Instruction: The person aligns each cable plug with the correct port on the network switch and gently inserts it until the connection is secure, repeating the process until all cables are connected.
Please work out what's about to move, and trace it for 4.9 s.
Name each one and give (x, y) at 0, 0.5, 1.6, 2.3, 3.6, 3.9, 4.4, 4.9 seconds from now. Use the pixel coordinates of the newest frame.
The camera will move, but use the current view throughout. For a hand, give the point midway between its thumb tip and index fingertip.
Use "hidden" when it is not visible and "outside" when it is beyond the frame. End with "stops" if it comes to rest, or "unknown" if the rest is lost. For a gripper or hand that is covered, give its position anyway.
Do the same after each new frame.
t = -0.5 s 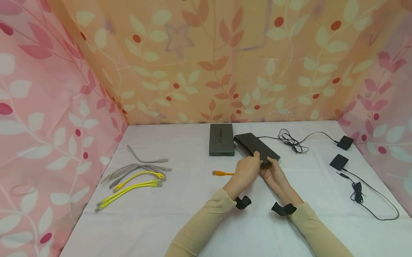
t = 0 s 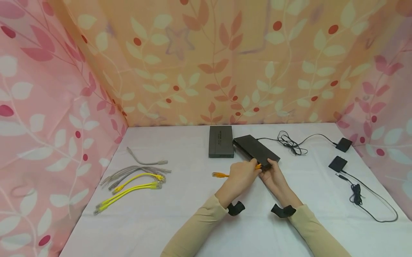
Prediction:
orange ethernet cable: (227, 176) (245, 173) (235, 177) (237, 173) stops
short yellow ethernet cable: (138, 177) (138, 177) (138, 177) (138, 177) (138, 177) (161, 180) (165, 177) (144, 179)
left hand: (258, 170) (249, 168) (215, 172) (182, 178) (156, 179) (156, 178) (158, 174) (171, 171)

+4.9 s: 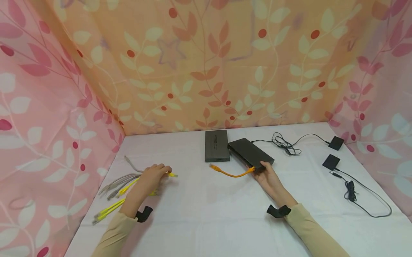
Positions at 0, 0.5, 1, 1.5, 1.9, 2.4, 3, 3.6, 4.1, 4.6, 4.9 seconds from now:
short yellow ethernet cable: (136, 181) (184, 174) (199, 174) (212, 174) (185, 189) (195, 185) (202, 181) (207, 176) (208, 172) stops
left hand: (168, 176) (183, 176) (200, 177) (212, 178) (220, 177) (229, 173) (238, 170) (241, 167) stops

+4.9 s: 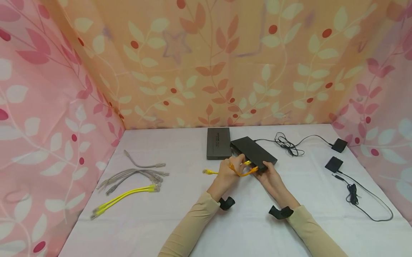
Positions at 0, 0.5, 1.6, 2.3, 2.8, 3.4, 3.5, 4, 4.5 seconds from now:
orange ethernet cable: (241, 175) (243, 175) (252, 183) (252, 182) (253, 183) (253, 182) (253, 182) (251, 181) (249, 181)
short yellow ethernet cable: (216, 173) (218, 172) (224, 179) (224, 178) (226, 179) (223, 180) (223, 180) (250, 169) (246, 172)
left hand: (245, 166) (247, 164) (250, 171) (251, 169) (251, 168) (253, 176) (252, 176) (252, 176) (247, 173)

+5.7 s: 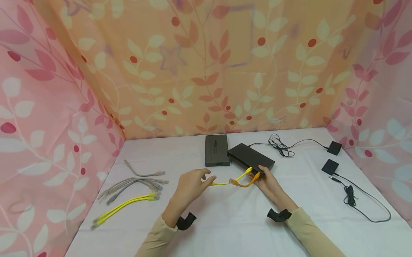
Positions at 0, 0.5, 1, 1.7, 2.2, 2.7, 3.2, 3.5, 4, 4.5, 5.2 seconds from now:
short yellow ethernet cable: (230, 183) (241, 178) stops
yellow ethernet cable with grey plugs: (124, 206) (124, 206) (124, 206) (124, 206) (114, 212) (113, 213) (112, 214) (112, 213) (112, 214) (153, 191) (130, 211)
left hand: (212, 177) (198, 179) (179, 187) (156, 195) (153, 194) (152, 194) (149, 198) (149, 201) (150, 197) (155, 191) (172, 186)

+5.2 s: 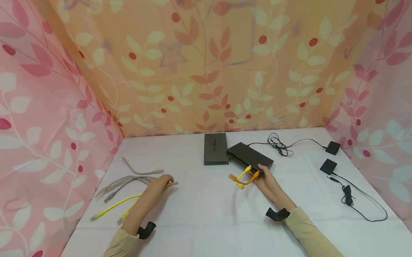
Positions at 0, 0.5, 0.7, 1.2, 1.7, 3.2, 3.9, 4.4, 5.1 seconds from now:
yellow ethernet cable with grey plugs: (129, 211) (146, 203) (150, 202) (162, 197) (172, 196) (227, 168) (215, 195) (225, 188) (227, 188)
left hand: (171, 184) (186, 187) (191, 187) (201, 186) (210, 182) (234, 169) (239, 166) (241, 166) (243, 159)

